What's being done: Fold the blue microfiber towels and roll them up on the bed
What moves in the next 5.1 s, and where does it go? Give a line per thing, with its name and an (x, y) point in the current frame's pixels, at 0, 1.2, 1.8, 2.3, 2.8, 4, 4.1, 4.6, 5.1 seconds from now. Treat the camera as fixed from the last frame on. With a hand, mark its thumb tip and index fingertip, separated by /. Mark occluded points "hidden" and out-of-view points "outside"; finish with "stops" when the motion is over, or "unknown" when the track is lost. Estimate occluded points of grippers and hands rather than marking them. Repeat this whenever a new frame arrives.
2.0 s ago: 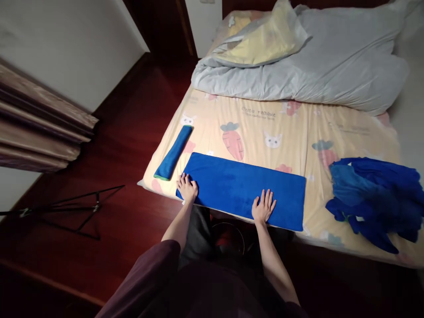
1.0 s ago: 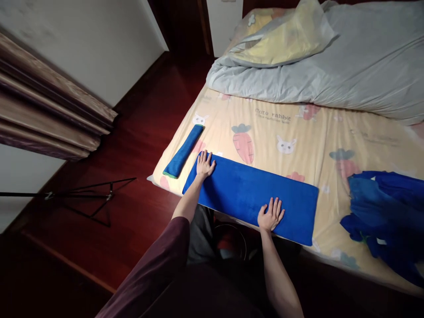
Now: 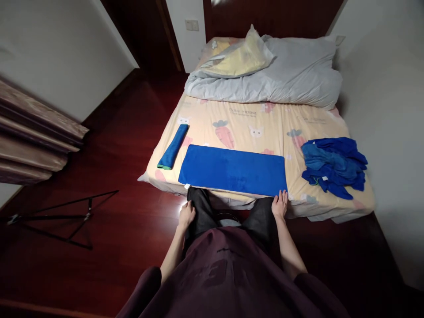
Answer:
blue microfiber towel: (233, 170) (233, 170) (233, 170) (234, 170) (235, 165) (241, 150) (241, 153) (251, 176) (245, 140)
left hand: (193, 207)/(194, 203) (234, 196)/(234, 194) (233, 191)/(231, 194) (234, 186)/(232, 192) (221, 186)/(221, 190) (186, 112)/(181, 109) (188, 115)/(181, 111) (195, 134)/(189, 132) (214, 112)/(211, 109)
right hand: (277, 197)/(279, 191) (237, 154)/(236, 151) (235, 150)/(236, 153) (236, 150)/(236, 151) (247, 135)/(248, 134) (304, 128)/(310, 125) (309, 134)/(316, 128) (316, 163)/(321, 156) (286, 127)/(290, 125)

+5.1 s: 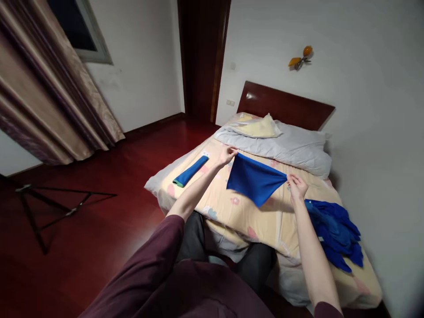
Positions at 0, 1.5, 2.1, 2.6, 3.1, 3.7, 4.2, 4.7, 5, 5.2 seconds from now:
blue microfiber towel: (256, 178) (243, 202) (242, 203) (241, 203) (241, 202) (240, 204) (244, 199) stops
left hand: (239, 154)/(238, 152) (218, 209)/(216, 205) (223, 204)/(219, 203) (230, 187)/(228, 188) (231, 179)/(231, 179) (231, 183)/(232, 181) (243, 186)/(244, 181) (241, 197)/(243, 190) (230, 205)/(232, 196) (229, 217)/(233, 208)
right hand: (287, 177)/(290, 178) (259, 228)/(262, 229) (257, 223)/(259, 224) (257, 198)/(261, 200) (259, 189)/(260, 196) (257, 193)/(258, 193) (249, 190)/(250, 184) (246, 198)/(248, 191) (254, 205)/(259, 198) (247, 220)/(248, 210)

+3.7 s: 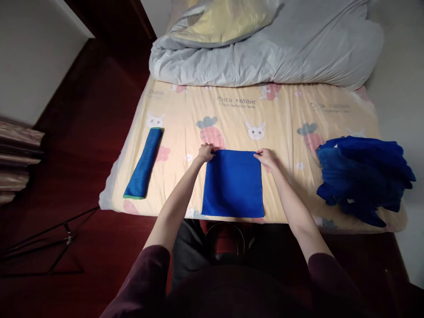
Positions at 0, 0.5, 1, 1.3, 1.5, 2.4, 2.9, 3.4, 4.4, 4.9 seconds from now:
blue microfiber towel: (233, 183) (235, 179) (235, 179) (235, 179) (235, 179) (235, 179) (237, 182) (235, 192) (235, 191) (236, 185)
left hand: (213, 156)/(213, 151) (230, 158)/(230, 148) (231, 177)/(232, 165) (219, 197)/(217, 183) (222, 213)/(224, 200) (212, 212)/(209, 206) (210, 206)/(207, 210) (207, 214)/(202, 218) (207, 212)/(208, 211) (208, 205)/(208, 203)
right hand: (254, 155)/(255, 154) (240, 160)/(240, 150) (239, 175)/(239, 163) (253, 184)/(258, 171) (246, 208)/(245, 194) (263, 215)/(267, 204) (261, 206)/(263, 201) (260, 218)/(264, 214) (260, 218)/(256, 214) (259, 210)/(260, 205)

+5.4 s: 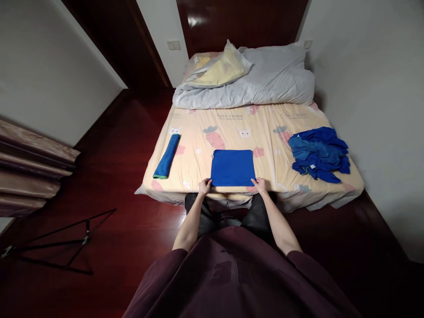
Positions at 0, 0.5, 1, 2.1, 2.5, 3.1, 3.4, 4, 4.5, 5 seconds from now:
left hand: (212, 180)/(211, 183) (211, 179)/(211, 182) (211, 179)/(211, 182) (214, 183)/(214, 180) (219, 189)/(221, 181) (210, 185)/(215, 178) (211, 182)/(213, 179) (211, 180)/(212, 178) (211, 179)/(211, 180) (211, 177)/(211, 183)
right hand: (250, 178)/(255, 184) (253, 179)/(254, 184) (253, 179)/(254, 184) (256, 179)/(254, 177) (248, 186)/(245, 180) (256, 183)/(251, 178) (255, 183)/(252, 179) (254, 182)/(253, 179) (253, 179)/(257, 182) (255, 176)/(258, 182)

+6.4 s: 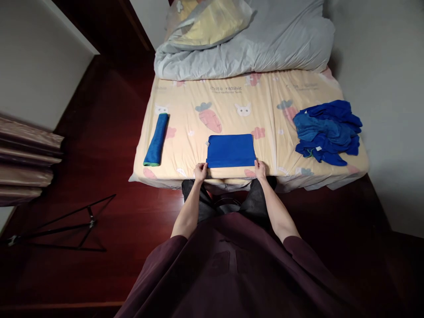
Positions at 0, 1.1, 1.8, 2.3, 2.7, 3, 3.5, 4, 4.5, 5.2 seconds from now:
blue microfiber towel: (231, 151) (231, 151) (231, 150) (232, 160) stops
left hand: (206, 163)/(207, 166) (218, 171)/(220, 159) (213, 165)/(217, 160) (212, 167)/(211, 166) (210, 166)/(209, 166) (209, 165)/(209, 166) (209, 164)/(209, 165) (210, 164)/(208, 166) (209, 177)/(211, 169) (211, 171)/(216, 161)
right hand: (255, 159)/(255, 166) (245, 168)/(243, 159) (251, 163)/(248, 159) (250, 166)/(252, 165) (252, 165)/(252, 166) (252, 164)/(252, 166) (252, 163)/(252, 167) (251, 163)/(253, 167) (249, 173)/(249, 165) (248, 171)/(246, 161)

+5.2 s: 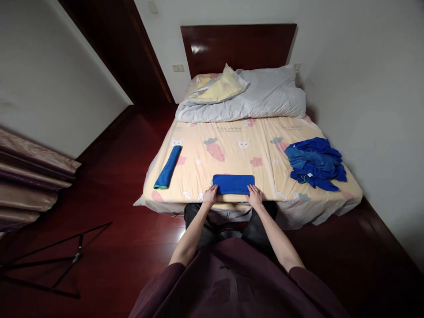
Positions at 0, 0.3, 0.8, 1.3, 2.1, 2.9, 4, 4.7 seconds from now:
blue microfiber towel: (233, 185) (233, 186) (233, 189) (232, 190) (232, 192) (229, 191) (231, 190) (193, 173)
left hand: (214, 194)/(219, 186) (212, 195)/(218, 189) (213, 198)/(212, 194) (210, 191)/(210, 194) (212, 193)/(209, 187) (216, 206)/(212, 195) (218, 184)/(219, 184) (193, 166)/(194, 163)
right hand: (248, 195)/(246, 186) (248, 196)/(247, 188) (252, 194)/(252, 192) (251, 190)/(255, 196) (252, 189)/(252, 185) (246, 188)/(244, 184) (246, 196)/(244, 190) (196, 186)/(198, 178)

